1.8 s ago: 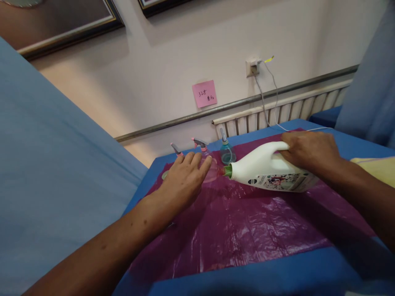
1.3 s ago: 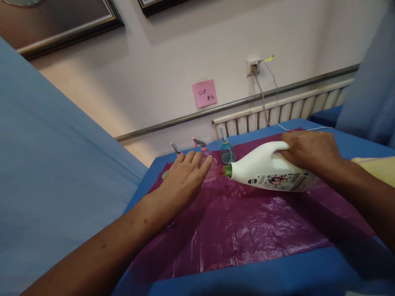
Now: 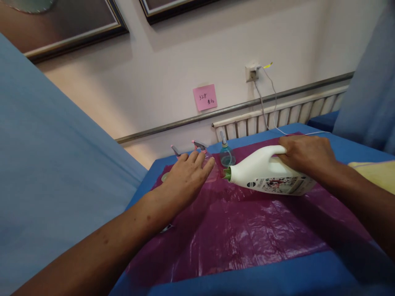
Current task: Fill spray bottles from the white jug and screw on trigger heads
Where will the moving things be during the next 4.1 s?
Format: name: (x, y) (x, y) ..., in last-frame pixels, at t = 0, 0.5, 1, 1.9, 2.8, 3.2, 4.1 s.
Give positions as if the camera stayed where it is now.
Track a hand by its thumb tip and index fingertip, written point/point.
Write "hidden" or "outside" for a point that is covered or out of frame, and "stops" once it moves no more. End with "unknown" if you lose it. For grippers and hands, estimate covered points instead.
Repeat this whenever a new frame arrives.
white jug with green spout: (271, 173) (271, 173) (271, 173) (272, 173) (277, 169) (287, 164) (307, 162)
clear pink spray bottle: (211, 175) (212, 176) hidden hidden (214, 164) (223, 172) (225, 187)
left hand: (197, 174)/(213, 161) (199, 172)/(214, 163) (202, 171)/(214, 162) (219, 164)/(225, 162) (204, 173)/(213, 152) (228, 184)/(217, 162) (229, 190)/(212, 173)
right hand: (277, 152)/(284, 151) (276, 152)/(284, 152) (275, 151)/(285, 151) (276, 153)/(285, 150) (286, 147)/(293, 145) (301, 145)/(304, 143) (321, 149)/(316, 151)

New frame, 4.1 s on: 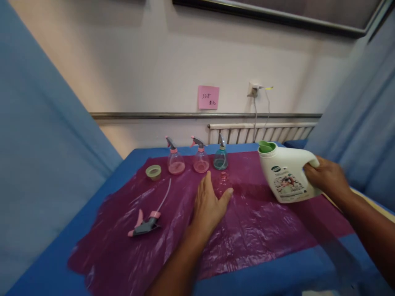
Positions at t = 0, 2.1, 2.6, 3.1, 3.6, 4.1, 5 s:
white jug with green spout: (289, 174) (302, 175) stops
clear pink spray bottle: (222, 187) (228, 193) (229, 194) (225, 191) stops
grey and pink trigger head: (145, 225) (145, 225) (144, 234) (221, 137) (227, 149) (224, 159) (225, 160)
left hand: (227, 190)/(209, 173) (232, 198)/(216, 183) (235, 203)/(219, 181) (231, 199)/(216, 181) (229, 198)/(214, 179) (229, 197)/(216, 178) (233, 196)/(222, 176)

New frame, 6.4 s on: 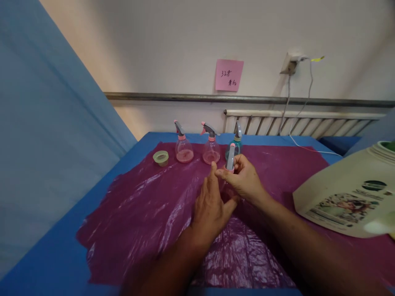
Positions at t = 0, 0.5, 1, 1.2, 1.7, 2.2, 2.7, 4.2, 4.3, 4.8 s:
grey and pink trigger head: (231, 158) (233, 158) (234, 160) (234, 160) (230, 158) (228, 155) (226, 159) (238, 163) stops
left hand: (235, 196)/(218, 167) (235, 199)/(226, 165) (234, 198)/(227, 165) (235, 199)/(226, 165) (234, 198)/(222, 166) (234, 196)/(220, 164) (231, 196)/(224, 171) (230, 194)/(221, 186) stops
right hand: (216, 171)/(232, 167) (218, 173)/(229, 167) (231, 174)/(227, 172) (232, 174)/(226, 172) (220, 175)/(231, 170) (231, 169)/(223, 167) (223, 173)/(225, 171) (221, 175)/(233, 170) (222, 179)/(231, 170) (228, 179)/(229, 173)

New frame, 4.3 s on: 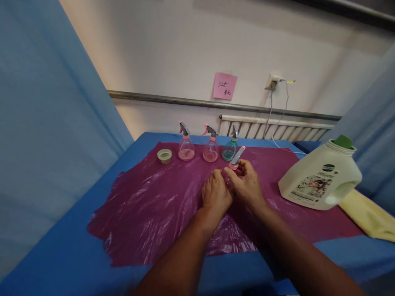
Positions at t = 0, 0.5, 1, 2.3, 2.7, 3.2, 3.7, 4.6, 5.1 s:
clear pink spray bottle: (229, 181) (231, 178) (232, 180) (252, 149) stops
grey and pink trigger head: (238, 156) (238, 157) (239, 157) (256, 132) stops
teal spray bottle: (230, 151) (230, 151) (230, 151) (230, 151) (230, 150) (238, 154) (241, 175) (236, 179) (236, 183)
grey and pale green trigger head: (235, 132) (235, 132) (235, 132) (235, 132) (234, 132) (246, 132) (249, 156) (245, 157) (244, 158)
left hand: (230, 184)/(222, 178) (233, 186)/(224, 178) (235, 183)/(223, 174) (239, 186)/(235, 171) (237, 185)/(234, 170) (237, 182)/(229, 165) (237, 189)/(233, 167) (243, 188)/(233, 172) (243, 188)/(233, 168)

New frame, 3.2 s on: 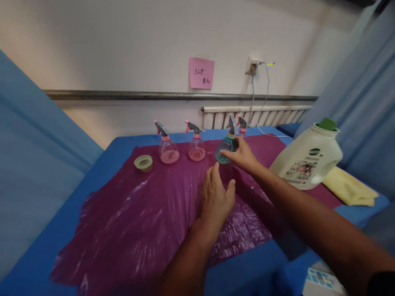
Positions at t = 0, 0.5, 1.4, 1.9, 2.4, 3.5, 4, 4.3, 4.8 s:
teal spray bottle: (226, 150) (233, 173) (228, 179) (229, 181) (227, 181) (226, 181) (226, 180) (227, 179) (228, 182)
grey and pale green trigger head: (231, 127) (239, 153) (235, 156) (235, 156) (238, 152) (259, 143) (284, 145) (293, 151) (305, 159)
left hand: (230, 182)/(219, 164) (230, 188)/(223, 165) (236, 186)/(224, 171) (236, 186)/(223, 167) (235, 188)/(222, 169) (239, 188)/(220, 167) unknown
right hand: (221, 152)/(228, 141) (226, 180)/(234, 166) (232, 168)/(232, 164) (230, 170)/(229, 158) (226, 169)/(231, 160) (238, 165)/(238, 153) (248, 168)/(250, 150) unknown

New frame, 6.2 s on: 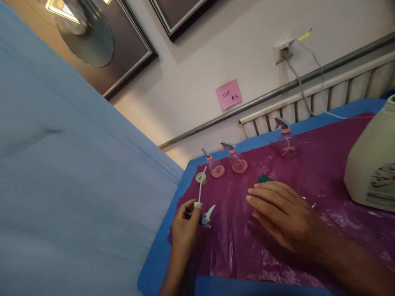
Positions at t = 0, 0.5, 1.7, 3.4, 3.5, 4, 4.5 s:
white jug with green spout: (374, 163) (374, 163) (374, 163) hidden (359, 154) (347, 157) (331, 162)
teal spray bottle: (264, 180) (264, 180) (259, 182) (241, 184) (240, 184) (240, 182) (236, 178)
grey and pale green trigger head: (203, 217) (197, 225) (195, 218) stops
left hand: (200, 202)/(197, 202) (195, 214)/(192, 212) (270, 194)/(254, 175) (260, 190)/(244, 171) (259, 189)/(244, 171) (258, 190)/(242, 171) (250, 185)/(233, 168)
right hand: (261, 214)/(245, 204) (260, 215)/(247, 206) (254, 221)/(269, 223) unknown

